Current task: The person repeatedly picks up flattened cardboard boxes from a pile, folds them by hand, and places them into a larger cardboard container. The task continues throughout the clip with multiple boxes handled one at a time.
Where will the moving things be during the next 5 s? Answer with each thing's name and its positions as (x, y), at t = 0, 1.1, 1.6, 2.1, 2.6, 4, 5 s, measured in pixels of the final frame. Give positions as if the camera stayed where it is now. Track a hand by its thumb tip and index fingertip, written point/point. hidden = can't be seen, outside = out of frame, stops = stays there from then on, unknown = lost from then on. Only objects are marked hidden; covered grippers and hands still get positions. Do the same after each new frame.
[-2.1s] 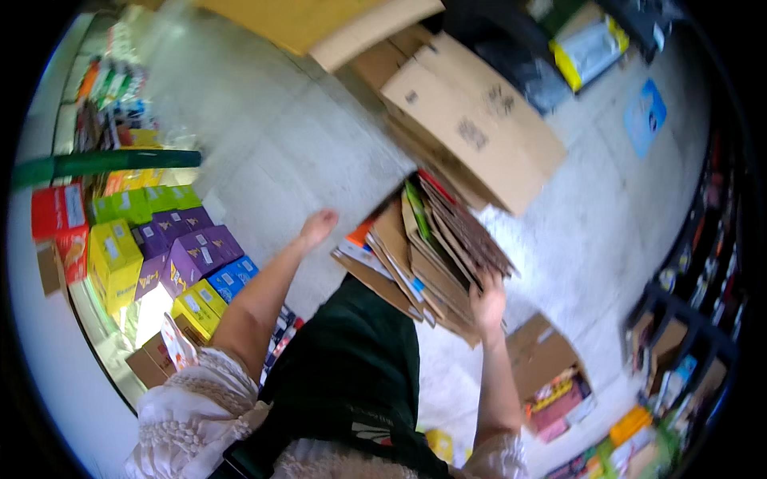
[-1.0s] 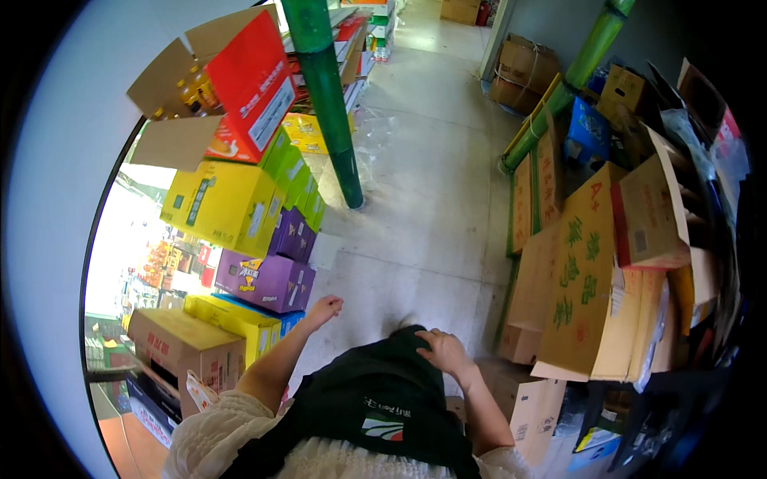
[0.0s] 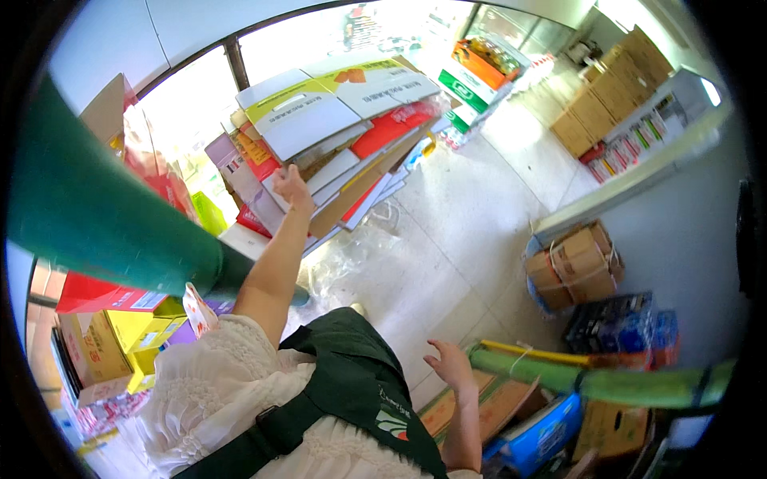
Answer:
white and yellow flattened box: (336, 102) (347, 106) (348, 112) (346, 112) (288, 146) (287, 182) (323, 93)
plain brown flattened cardboard: hidden (376, 65) (376, 65) (376, 65) (376, 65) (305, 90) (318, 139)
left hand: (291, 167)/(280, 170) (304, 159)/(290, 154) (377, 117)/(381, 110) (335, 159)/(302, 163) (279, 208)/(263, 215) (271, 162)/(262, 163) (318, 170)/(303, 178)
right hand: (428, 358)/(433, 342) (361, 139)/(346, 128) (395, 91)/(391, 88) (394, 115)/(395, 98) (379, 86)/(377, 85) (351, 90)/(344, 79) (361, 139)/(351, 116)

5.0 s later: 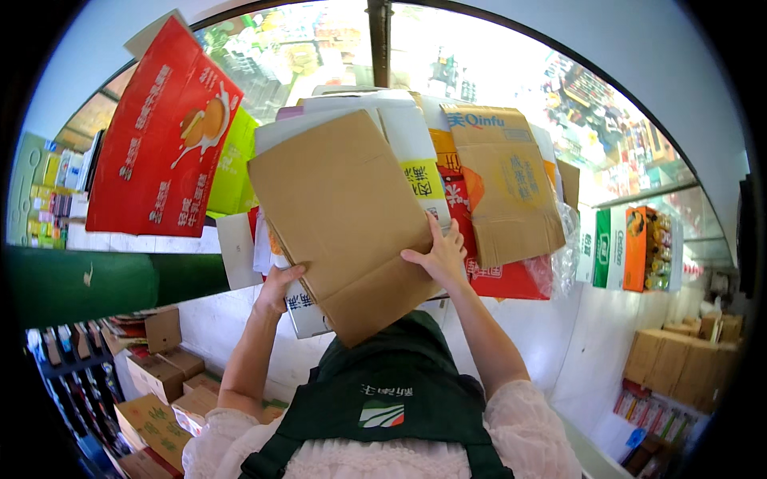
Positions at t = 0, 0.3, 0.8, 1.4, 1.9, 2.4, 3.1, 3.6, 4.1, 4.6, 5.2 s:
white and yellow flattened box: (410, 168) (418, 197) (160, 293) (169, 379) (111, 332) (97, 306) (66, 272) (56, 265) (55, 286) (54, 308) (73, 357)
plain brown flattened cardboard: (348, 225) (361, 268) (301, 367) (212, 427) (142, 372) (109, 355) (77, 315) (71, 295) (71, 300) (72, 317) (72, 331)
left hand: (302, 271)/(302, 249) (324, 320)/(324, 295) (336, 449)/(314, 419) (246, 462)/(239, 444) (160, 414)/(161, 402) (120, 389)/(120, 377) (82, 340)/(84, 329) (76, 316)/(78, 315) (79, 316)/(86, 333) (80, 327)/(89, 346) (79, 329)/(88, 338)
right hand: (404, 256)/(430, 215) (425, 284)/(449, 243) (424, 377)/(450, 282) (222, 389)/(196, 348) (124, 300)/(133, 296) (114, 296)/(113, 287) (75, 259)/(75, 250) (57, 257)/(63, 262) (61, 281)/(63, 282) (59, 299)/(63, 299) (60, 315)/(63, 319)

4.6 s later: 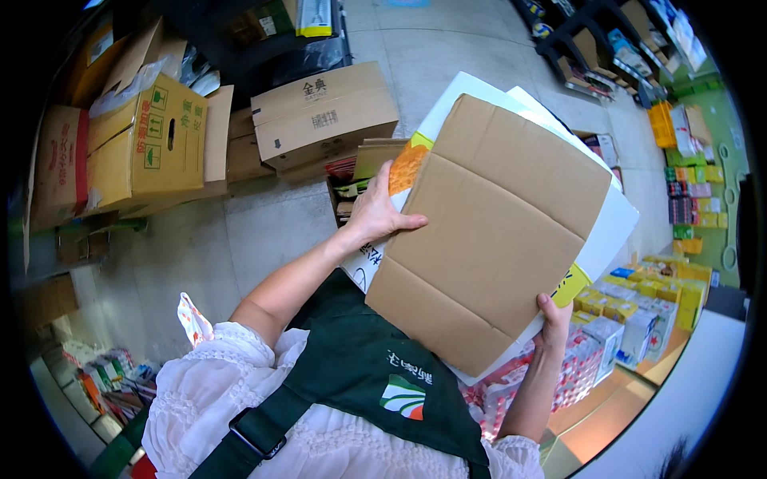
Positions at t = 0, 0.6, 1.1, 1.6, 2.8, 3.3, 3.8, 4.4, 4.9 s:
white and yellow flattened box: (603, 236) (507, 48) (490, 12) (472, 18) (392, 191) (456, 221) (449, 206) (419, 190) (381, 173)
plain brown flattened cardboard: (489, 230) (528, 141) (483, 86) (506, 90) (410, 222) (385, 214) hidden hidden hidden
light blue and brown flattened box: hidden hidden hidden hidden (446, 181) (433, 178) (445, 168) (419, 163) (410, 160)
left hand: (423, 222)/(389, 161) (472, 179)/(441, 157) (416, 130)/(399, 114) (449, 137)/(443, 114) (386, 194)/(376, 186) (380, 192)/(374, 182) (377, 161)/(378, 169) (381, 175)/(378, 173) (346, 177)/(345, 178)
right hand: (543, 297)/(549, 271) (594, 181)/(591, 155) (548, 138)/(548, 113) (578, 128)/(589, 113) (494, 196)/(486, 187) (479, 185)/(470, 176) (482, 184)/(470, 175) (451, 168)/(435, 162) (392, 169)/(391, 168)

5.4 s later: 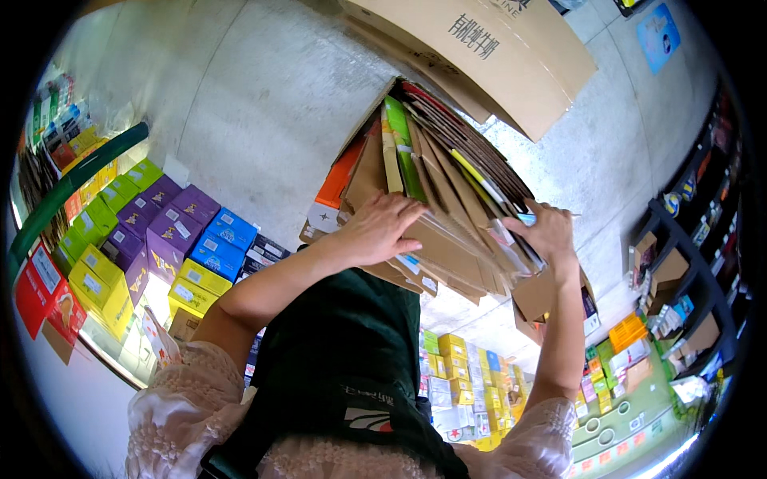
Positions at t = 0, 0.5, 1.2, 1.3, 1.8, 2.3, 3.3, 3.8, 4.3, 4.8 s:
light blue and brown flattened box: (503, 210) (495, 205) (425, 145) (421, 132) hidden hidden hidden hidden hidden hidden
left hand: (418, 242)/(420, 208) (446, 249)/(460, 222) (450, 245)/(452, 223) (452, 244)/(453, 223) (298, 270)/(294, 259) (216, 277)/(220, 273) (53, 169)/(56, 168) (42, 205)/(49, 211) (35, 210)/(39, 213) (29, 198)/(34, 200)
right hand: (503, 221)/(529, 202) (516, 292)/(541, 259) (436, 169)/(440, 157) (431, 156)/(437, 142) (495, 207)/(503, 183) (116, 276)/(103, 265) unknown

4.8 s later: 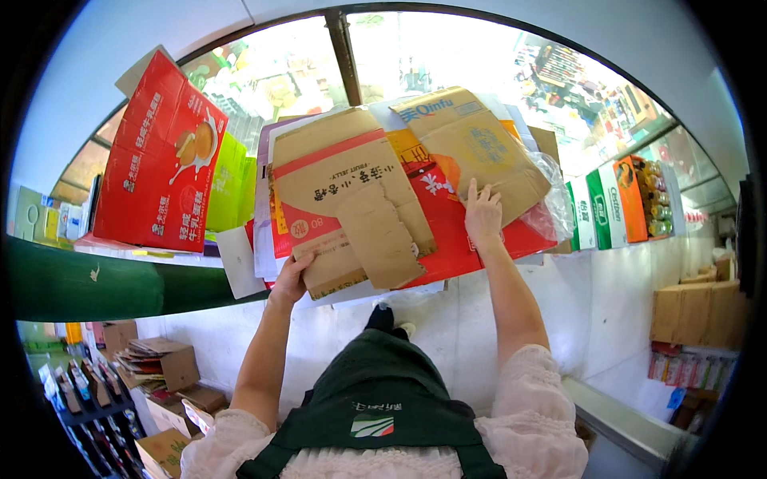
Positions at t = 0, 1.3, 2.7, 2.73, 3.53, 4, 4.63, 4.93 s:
brown Qinfu flattened box: (477, 153) (306, 201) (265, 292) (266, 287) (342, 259) (399, 236) (255, 353) (237, 394)
brown flattened box with red stripe: (348, 204) (345, 125) (298, 228) (300, 223) hidden hidden (207, 254) (186, 279)
red, yellow and white flattened box: (449, 228) (449, 228) (416, 192) (418, 191) (471, 173) (520, 135) (336, 205) (340, 208)
crumpled clear plastic wrap: (549, 201) (447, 173) (416, 299) (416, 299) hidden hidden hidden hidden
left hand: (313, 257)/(313, 243) (265, 258)/(280, 238) (240, 344)/(253, 316) (242, 343)/(255, 316) (295, 308)/(293, 285) (364, 275)/(359, 258) (247, 410)/(225, 392) (237, 472)/(205, 452)
right hand: (470, 209)/(476, 182) (459, 236)/(452, 225) (518, 216)/(528, 198) (525, 217)/(536, 201) (565, 185)/(563, 170) (642, 124)/(587, 103) (354, 241)/(346, 213) (356, 241)/(346, 215)

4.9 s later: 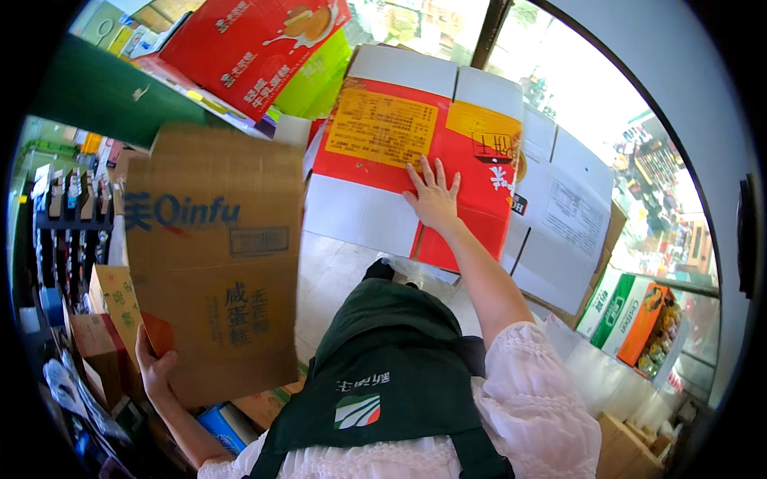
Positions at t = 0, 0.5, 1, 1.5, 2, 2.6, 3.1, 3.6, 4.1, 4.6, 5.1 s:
brown Qinfu flattened box: (216, 275) (441, 162) (449, 170) (451, 175) (401, 215) (185, 240) (168, 193) (146, 139) (112, 135) (102, 141) (97, 155)
brown flattened box with red stripe: (228, 141) (352, 88) (470, 65) (419, 59) (326, 60) (123, 207) (132, 160) hidden hidden hidden (103, 170)
red, yellow and white flattened box: (410, 156) (349, 113) (356, 136) (351, 133) (226, 214) (155, 299) (154, 231) (135, 175) (108, 169) (103, 172) (104, 185)
left hand: (173, 349)/(153, 314) (379, 169)/(374, 148) (410, 195)/(379, 164) (373, 175)/(350, 156) (247, 288)/(267, 252) (193, 314)/(201, 298) (175, 271)/(179, 269) (173, 271)/(178, 271) (126, 211)/(128, 210) (124, 206)/(125, 211) (124, 207)/(124, 214)
right hand: (407, 194)/(412, 166) (522, 181)/(513, 175) (493, 204)/(504, 195) (500, 228)/(520, 204) (491, 299)/(505, 229) (192, 249)/(185, 202) (171, 178)/(175, 158) (146, 123)/(153, 115) (109, 120)/(114, 114) (98, 125)/(101, 123) (87, 142)/(93, 141)

